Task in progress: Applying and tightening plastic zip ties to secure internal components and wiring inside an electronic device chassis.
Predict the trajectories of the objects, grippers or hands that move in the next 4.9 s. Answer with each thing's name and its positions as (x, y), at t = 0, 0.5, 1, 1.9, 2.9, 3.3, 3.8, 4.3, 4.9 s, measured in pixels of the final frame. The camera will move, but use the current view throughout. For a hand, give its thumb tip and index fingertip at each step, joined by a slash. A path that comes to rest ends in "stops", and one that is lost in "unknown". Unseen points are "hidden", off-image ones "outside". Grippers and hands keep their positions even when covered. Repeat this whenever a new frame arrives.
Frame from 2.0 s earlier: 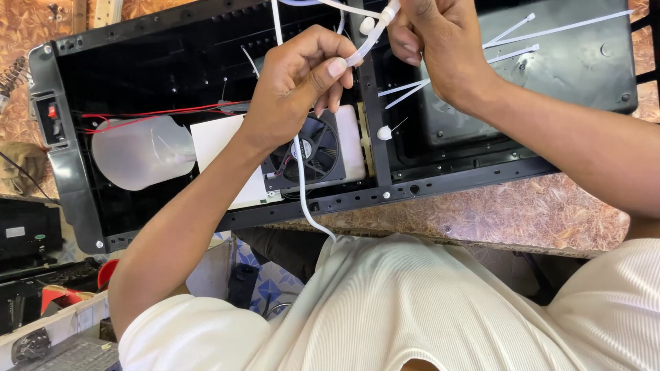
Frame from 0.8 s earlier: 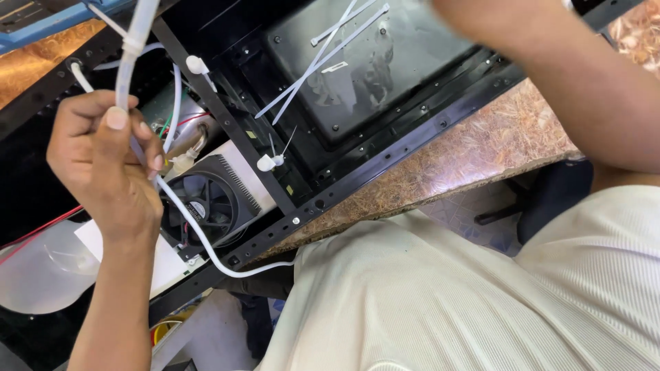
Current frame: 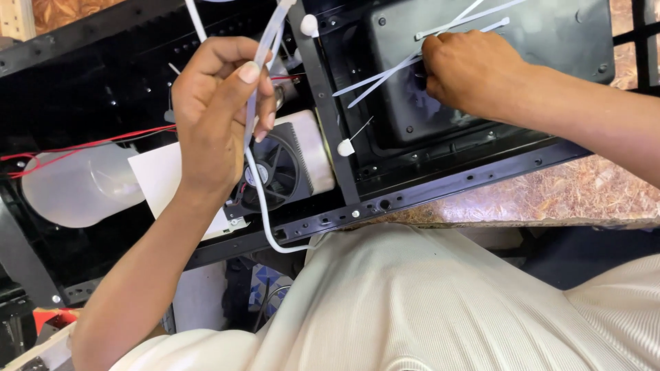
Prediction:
translucent tube with zip tie attached: (262, 52) (258, 55) (283, 62) (294, 63) (291, 68) (296, 69) (288, 65) (281, 60) (280, 59)
short thin metal wire: hidden hidden hidden (333, 79) (323, 77) (320, 73) (313, 69) (318, 78) (316, 71)
left hand: (254, 66)/(265, 63) (251, 69)/(267, 57) (268, 81)/(283, 74) (282, 79)/(297, 73) (284, 82)/(297, 75) (286, 82)/(300, 75) (278, 77)/(298, 68) (272, 75)/(286, 69) (273, 74)/(285, 66)
right hand: (436, 76)/(447, 65) (441, 85)/(432, 69) (331, 77)/(333, 76) (335, 60)/(331, 61) (330, 66)/(330, 65) (329, 65)/(331, 64) (332, 69)/(321, 60) (330, 74)/(338, 70) (333, 68)/(334, 64)

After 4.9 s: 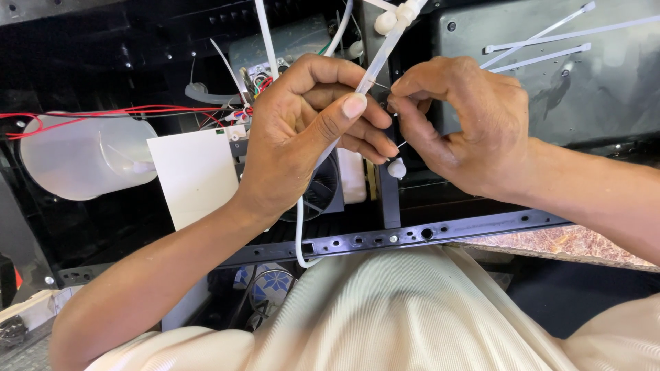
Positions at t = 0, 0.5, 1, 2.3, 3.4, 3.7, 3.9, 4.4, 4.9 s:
left hand: (361, 103)/(366, 88) (363, 102)/(366, 90) (363, 105)/(368, 90) (368, 110)/(372, 95) (371, 112)/(374, 97) (372, 116)/(376, 100) (371, 115)/(379, 98) (360, 110)/(369, 94) (368, 111)/(376, 99)
right hand: (404, 89)/(410, 86) (408, 88)/(414, 89) (411, 87)/(415, 92) (409, 93)/(413, 94) (403, 94)/(411, 94) (403, 94)/(409, 94) (400, 93)/(408, 92) (401, 95)/(408, 96) (398, 97)/(410, 99)

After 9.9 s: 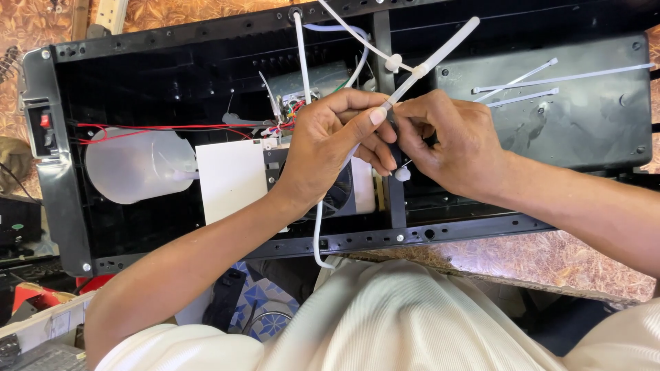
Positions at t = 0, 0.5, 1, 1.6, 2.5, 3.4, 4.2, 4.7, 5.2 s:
translucent tube with zip tie attached: (390, 102) (391, 101) (391, 101) (391, 100) (391, 102) (403, 112) (407, 123) (404, 125) (393, 107)
short thin metal wire: (392, 105) (391, 104) (392, 104) (392, 103) (392, 105) (408, 108) (414, 120) (413, 123) (404, 107)
left hand: (382, 113)/(394, 109) (382, 113)/(395, 107) (382, 112)/(393, 105) (381, 113)/(393, 104) (383, 112)/(396, 102) (392, 124)/(405, 120) (402, 134)/(401, 131) (393, 124)/(406, 133) (388, 118)/(402, 104)
right hand: (399, 117)/(408, 114) (398, 117)/(407, 111) (400, 118)/(408, 113) (401, 119)/(408, 115) (403, 115)/(402, 113) (425, 107)/(414, 102) (429, 118)/(420, 113) (429, 120)/(418, 116) (427, 107)/(417, 100)

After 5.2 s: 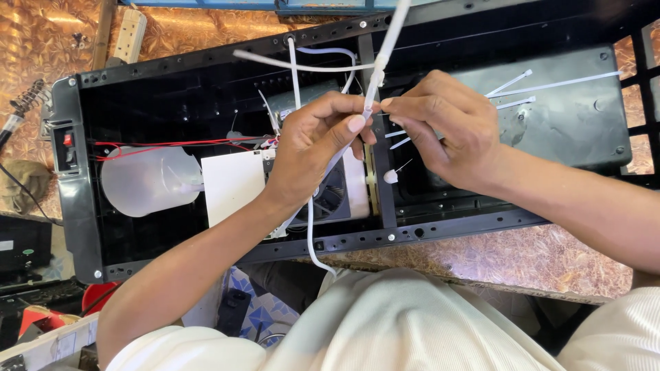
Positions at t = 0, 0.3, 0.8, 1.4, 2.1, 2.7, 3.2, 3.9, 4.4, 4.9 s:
translucent tube with zip tie attached: (367, 111) (378, 119) (368, 125) (365, 128) (362, 127) (364, 132) (364, 130) (367, 130) (360, 131) (369, 141)
short thin metal wire: (376, 110) (381, 121) (374, 127) (373, 132) (374, 120) (374, 137) (375, 128) (373, 137) (371, 135) (373, 147)
left hand: (362, 120)/(376, 109) (373, 135)/(383, 103) (350, 111)/(369, 125) (360, 120)/(355, 132) (355, 119)/(351, 130) (355, 122)/(352, 136) (353, 122)/(357, 135) (357, 123)/(359, 136) (352, 118)/(363, 126) (364, 128)/(373, 137)
right hand: (396, 109)/(387, 104) (395, 115)/(392, 113) (383, 121)/(387, 127) (382, 126)/(385, 129) (385, 113)/(393, 125) (379, 131)/(385, 136) (392, 127)/(390, 135) (382, 134)/(387, 143) (393, 133)/(388, 142) (383, 145)/(385, 149)

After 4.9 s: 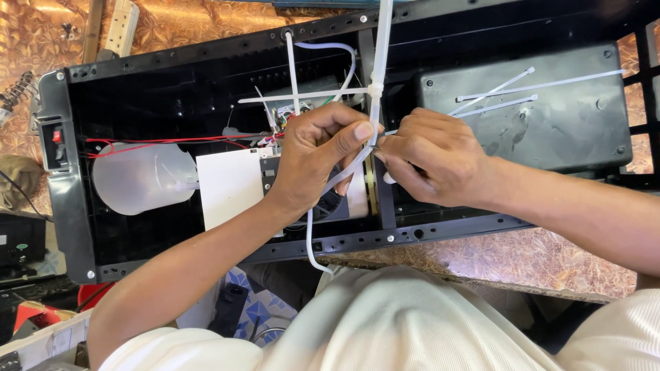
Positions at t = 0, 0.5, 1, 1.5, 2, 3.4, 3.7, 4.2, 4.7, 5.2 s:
translucent tube with zip tie attached: (371, 142) (368, 140) (375, 140) (364, 145) (369, 150) (358, 140) (356, 138) (359, 142) (358, 140) (368, 120)
left hand: (366, 129)/(375, 138) (361, 123)/(372, 128) (374, 134)/(377, 129) (364, 125)/(365, 131) (367, 130)/(368, 137) (359, 120)/(357, 126) (357, 118)/(355, 124) (362, 125)/(358, 130) stops

